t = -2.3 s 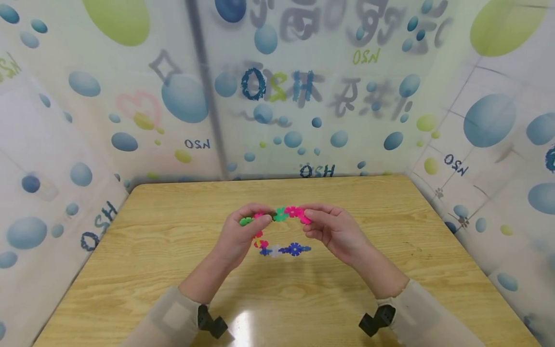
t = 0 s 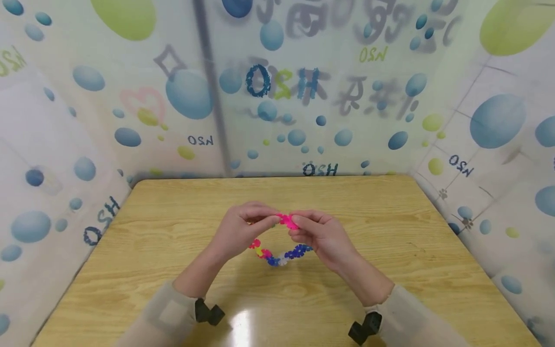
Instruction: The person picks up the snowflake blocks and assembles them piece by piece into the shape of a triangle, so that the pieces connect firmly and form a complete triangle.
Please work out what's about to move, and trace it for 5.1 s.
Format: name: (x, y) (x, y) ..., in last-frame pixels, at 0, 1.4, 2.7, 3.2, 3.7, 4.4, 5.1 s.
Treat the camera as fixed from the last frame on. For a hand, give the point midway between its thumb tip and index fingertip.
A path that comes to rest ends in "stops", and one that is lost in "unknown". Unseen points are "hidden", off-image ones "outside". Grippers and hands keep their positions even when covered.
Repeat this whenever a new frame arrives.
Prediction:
multicolored snowflake block assembly: (280, 241) (285, 243) (293, 251) stops
right hand: (288, 215) (298, 231) (299, 227) (302, 224) (306, 223) stops

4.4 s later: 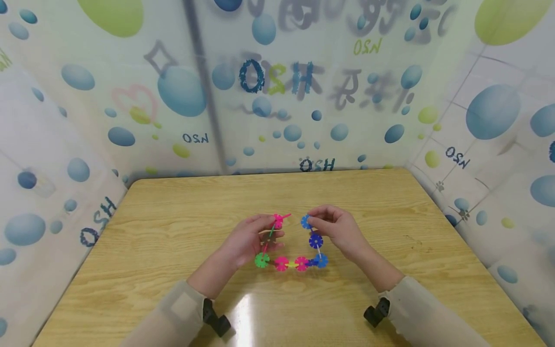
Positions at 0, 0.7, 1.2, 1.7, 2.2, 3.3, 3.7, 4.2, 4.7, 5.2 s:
multicolored snowflake block assembly: (292, 246) (292, 246) (292, 247) (292, 251) (291, 252) (292, 258) (293, 258) (290, 243) (287, 239) (288, 234)
left hand: (273, 219) (273, 219) (273, 220) (282, 226) (284, 230) (286, 234) (288, 233) (279, 220) (272, 217) (269, 215)
right hand: (304, 217) (303, 217) (303, 217) (298, 222) (295, 226) (292, 231) (291, 229) (300, 224) (304, 230) (306, 231)

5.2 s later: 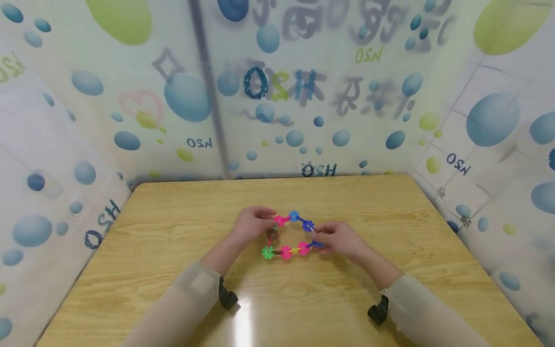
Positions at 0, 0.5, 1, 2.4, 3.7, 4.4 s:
left hand: (271, 218) (269, 232) (270, 235) (273, 223) (270, 222) (280, 245)
right hand: (307, 235) (307, 233) (304, 232) (307, 246) (305, 260) (308, 246)

